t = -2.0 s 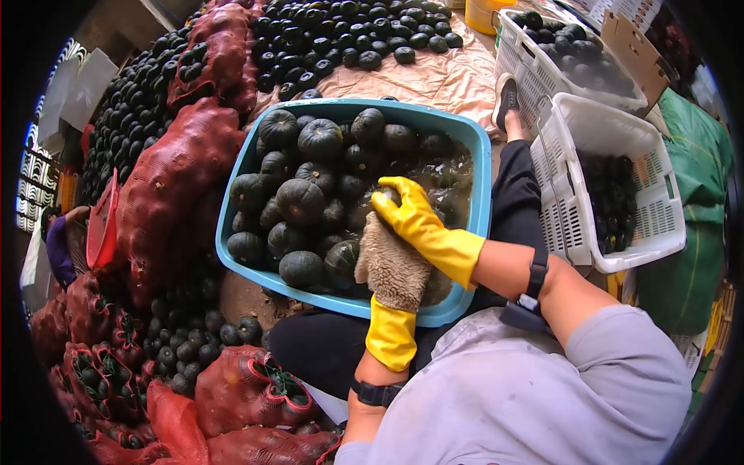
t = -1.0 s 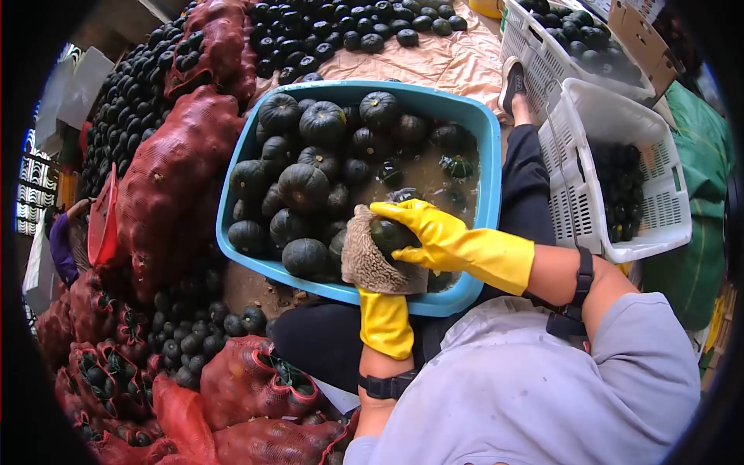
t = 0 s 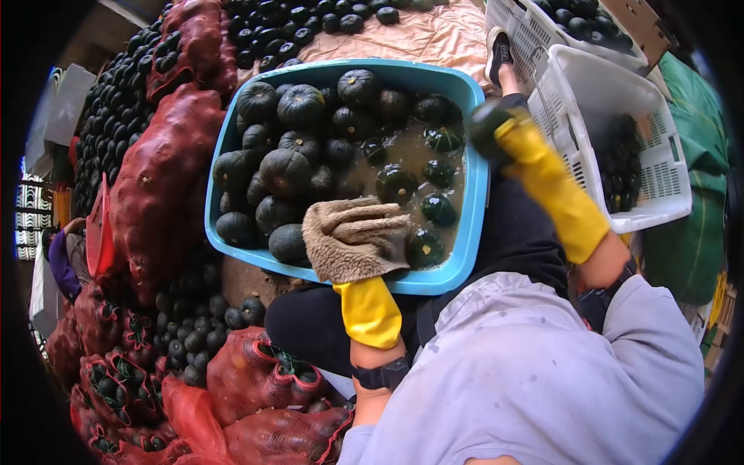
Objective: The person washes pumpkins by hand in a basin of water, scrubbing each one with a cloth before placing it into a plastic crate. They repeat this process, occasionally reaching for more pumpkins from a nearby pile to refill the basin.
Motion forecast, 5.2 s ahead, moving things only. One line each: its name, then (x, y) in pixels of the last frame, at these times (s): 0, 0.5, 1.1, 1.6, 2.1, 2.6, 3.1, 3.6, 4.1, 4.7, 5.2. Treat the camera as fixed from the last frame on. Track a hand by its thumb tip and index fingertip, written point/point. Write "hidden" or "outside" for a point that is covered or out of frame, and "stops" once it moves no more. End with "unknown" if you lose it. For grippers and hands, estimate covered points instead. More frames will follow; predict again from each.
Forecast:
beige fluffy cloth: (352, 237) (350, 228) (349, 220) (379, 228) (346, 230) (354, 230) (343, 232) (347, 235) (357, 234) (351, 231) (354, 226)
dark green pumpkin: (395, 184) (399, 178) (393, 200) (375, 166) (373, 226) (385, 223) (369, 220) (368, 214) (383, 214) hidden hidden
dark green pumpkin: hidden hidden hidden hidden (433, 179) (433, 179) (433, 179) (433, 179) (433, 179) (436, 176) (406, 162)
left hand: (360, 204)/(358, 191) (333, 199)/(351, 188) (351, 190)/(359, 182) (405, 193)/(381, 169) (398, 204)/(368, 184) (386, 201)/(365, 187) (375, 203)/(357, 185) (374, 201)/(349, 184) (392, 208)/(364, 185) (324, 198)/(349, 203) (326, 198)/(347, 194)
right hand: (515, 130)/(494, 110) (399, 210)/(380, 181) (387, 204)/(373, 183) (366, 197)/(364, 157) (363, 203)/(351, 192) (383, 211)/(370, 195) (378, 216)/(369, 190) (378, 217)/(373, 187) (384, 235)/(388, 189) (424, 192)/(428, 160) (401, 141)/(395, 141)

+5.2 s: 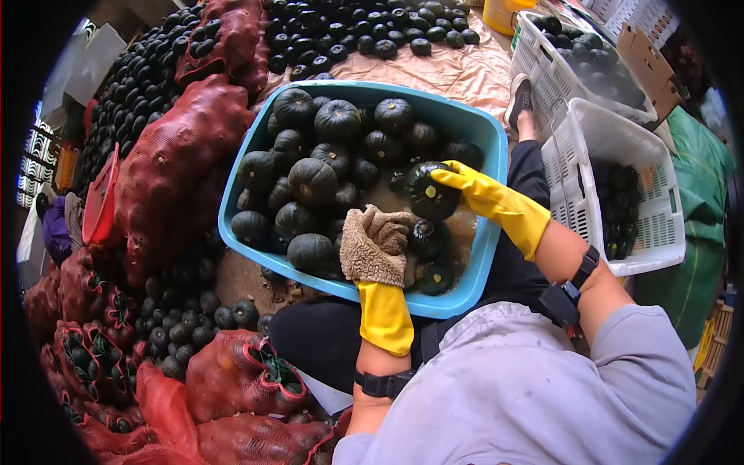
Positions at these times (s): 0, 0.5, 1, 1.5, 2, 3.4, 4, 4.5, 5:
beige fluffy cloth: (375, 244) (368, 236) (405, 244) (374, 244) (370, 256) (366, 249) (373, 246) (371, 231) (403, 243)
dark green pumpkin: (432, 191) (405, 241) (417, 188) (417, 254) (396, 231) (418, 249) hidden hidden hidden
dark green pumpkin: hidden hidden hidden (424, 186) (424, 186) (424, 186) (428, 184) (404, 228) (411, 187)
left hand: (352, 213)/(374, 212) (393, 209)/(389, 206) (443, 224)/(421, 200) (430, 225)/(402, 196) (414, 224)/(387, 205) (353, 223)/(367, 219) (348, 216)/(369, 210) (419, 212)/(401, 196) (444, 227)/(422, 197)
right hand: (433, 171)/(424, 170) (397, 259)/(393, 212) (402, 188)/(418, 155) (400, 256)/(389, 227) (399, 217)/(394, 206) (414, 256)/(412, 220) (416, 208)/(415, 178) (397, 247)/(386, 207) (391, 205)/(399, 178)

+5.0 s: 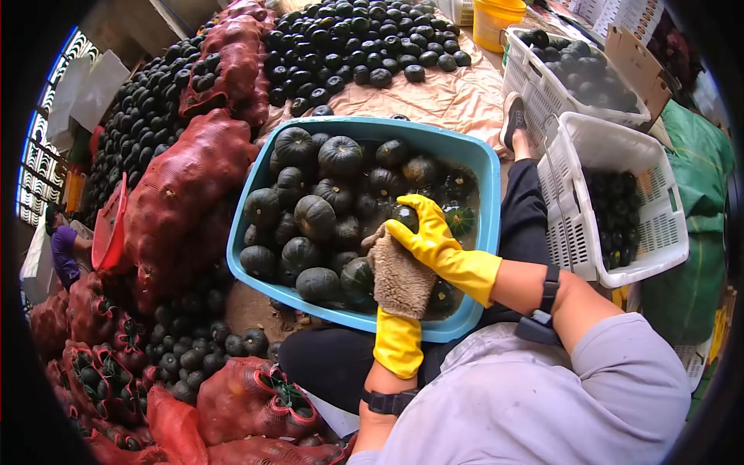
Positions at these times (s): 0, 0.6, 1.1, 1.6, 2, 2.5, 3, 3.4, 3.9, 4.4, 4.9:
beige fluffy cloth: (401, 273) (384, 280) (377, 277) (386, 280) (380, 273) (388, 277) (401, 268) (397, 278) (412, 275) (391, 273) (377, 276)
dark green pumpkin: (405, 221) (391, 253) (397, 259) (396, 253) (419, 257) (640, 154) hidden hidden hidden hidden hidden
dark green pumpkin: hidden hidden (401, 211) (401, 211) (401, 211) (401, 211) (408, 221) (399, 240) (421, 222) (406, 253) (406, 268)
left hand: (440, 256)/(418, 229) (411, 251)/(373, 237) (403, 256)/(382, 238) (417, 254)/(384, 231) (397, 247)/(391, 252) (380, 247)/(389, 254) (434, 251)/(420, 239) (436, 256)/(405, 227) (446, 247)/(422, 214) (421, 248)/(393, 225) (427, 265)/(399, 237)
right hand: (388, 238)/(394, 212) (389, 246)/(389, 219) (400, 272)/(394, 233) (395, 248)/(396, 216) (428, 218)/(400, 248) (480, 150)/(470, 144) (400, 236)/(405, 212) (394, 248)/(395, 211) (400, 236)/(407, 206) (397, 243)/(393, 224) (411, 287)/(393, 248)

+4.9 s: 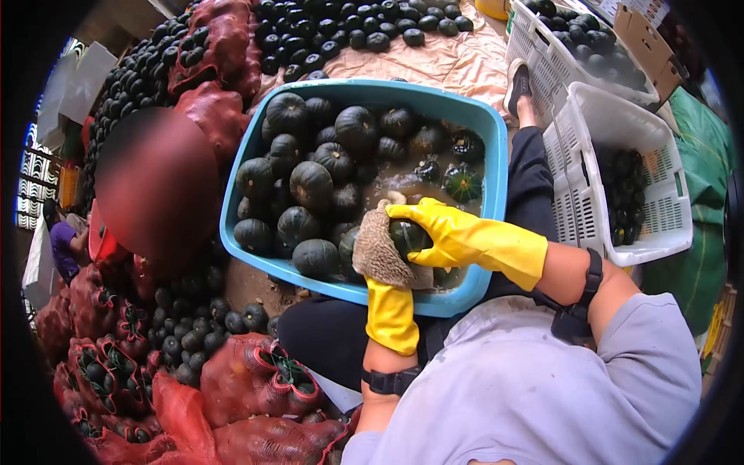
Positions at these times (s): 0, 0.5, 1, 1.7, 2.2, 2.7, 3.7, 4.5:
beige fluffy cloth: (378, 248) (367, 248) (380, 251) (381, 243) (391, 241) (384, 241) (377, 239) (370, 229)
dark green pumpkin: (408, 238) (402, 243) (402, 218) (424, 219) (420, 211) (433, 196) (643, 115) hidden
left hand: (431, 235)/(401, 205) (370, 215)/(377, 205) (415, 216)/(384, 198) (402, 217)/(393, 205) (409, 222)/(391, 191) (399, 215)/(392, 207) (404, 228)/(393, 212) (408, 207)/(401, 193)
right hand: (414, 259)/(394, 217) (401, 254)/(393, 210) (399, 212)/(404, 184) (427, 184)/(400, 205) (423, 191)/(405, 194) (450, 158)/(409, 187) (643, 122)/(613, 92) (389, 256)/(376, 223)

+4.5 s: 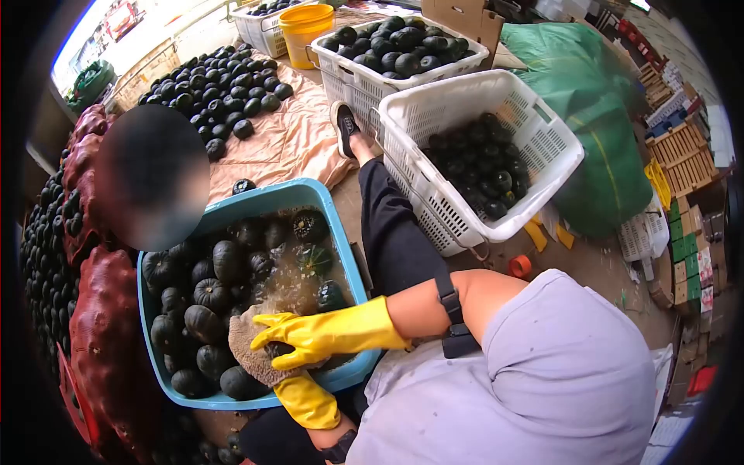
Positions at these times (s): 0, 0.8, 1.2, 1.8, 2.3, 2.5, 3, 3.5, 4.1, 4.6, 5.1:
beige fluffy cloth: (252, 346) (266, 349) (263, 363) (266, 363) (269, 366) (266, 357) (264, 365) (269, 360) (263, 365) (253, 346) (276, 350)
dark green pumpkin: (279, 344) (278, 349) (278, 349) (272, 345) (271, 341) (291, 334) (465, 103) (442, 143) hidden hidden hidden
dark green pumpkin: hidden hidden hidden hidden hidden hidden (306, 310) (306, 310) (302, 315) (289, 332) (265, 307)
left hand: (271, 314)/(261, 304) (243, 328)/(252, 314) (279, 335)/(257, 327) (266, 331)/(260, 326) (267, 335)/(261, 328) (278, 339)/(270, 329) (329, 416)/(315, 402) (331, 408)/(316, 395) (322, 410)/(303, 403) (272, 315)/(259, 316) (277, 316)/(260, 305)
right hand: (277, 361)/(253, 340) (252, 353)/(236, 329) (286, 360)/(256, 335) (262, 344)/(256, 330) (272, 349)/(257, 322) (293, 342)/(280, 316) (482, 99)/(465, 95) (458, 135)/(441, 135) (320, 331)/(302, 316) (290, 347)/(270, 316) (261, 322)/(246, 292)

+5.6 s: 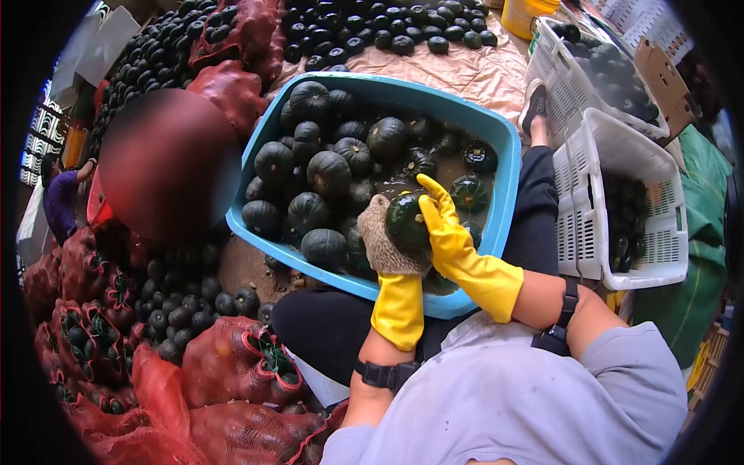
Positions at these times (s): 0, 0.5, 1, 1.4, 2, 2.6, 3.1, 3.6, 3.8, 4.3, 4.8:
beige fluffy cloth: (385, 241) (382, 246) (386, 243) (392, 243) (383, 241) (375, 240) (383, 228) (403, 251) (401, 244) (388, 244) (380, 244)
dark green pumpkin: (410, 222) (407, 223) (411, 226) (411, 214) (473, 223) hidden hidden hidden hidden hidden hidden
dark green pumpkin: (443, 274) (443, 274) (443, 274) (443, 274) (443, 274) (432, 273) (412, 241) (413, 214) (413, 221) (412, 239) (409, 241)
left hand: (427, 213)/(406, 201) (409, 215)/(399, 202) (410, 220)/(397, 203) (421, 221)/(387, 196) (416, 245)/(427, 237) (358, 200)/(394, 209) (418, 201)/(418, 198) (438, 220)/(414, 190) (410, 208)/(408, 192) (418, 223)/(405, 204) (423, 232)/(402, 212)
right hand: (421, 200)/(416, 183) (404, 232)/(410, 195) (408, 249)/(403, 202) (408, 205)/(423, 169) (493, 187)/(447, 210) (447, 286)/(424, 275) (404, 249)/(400, 211) (397, 211)/(400, 185) (388, 228)/(383, 206) (408, 248)/(396, 210) (408, 239)/(396, 213)

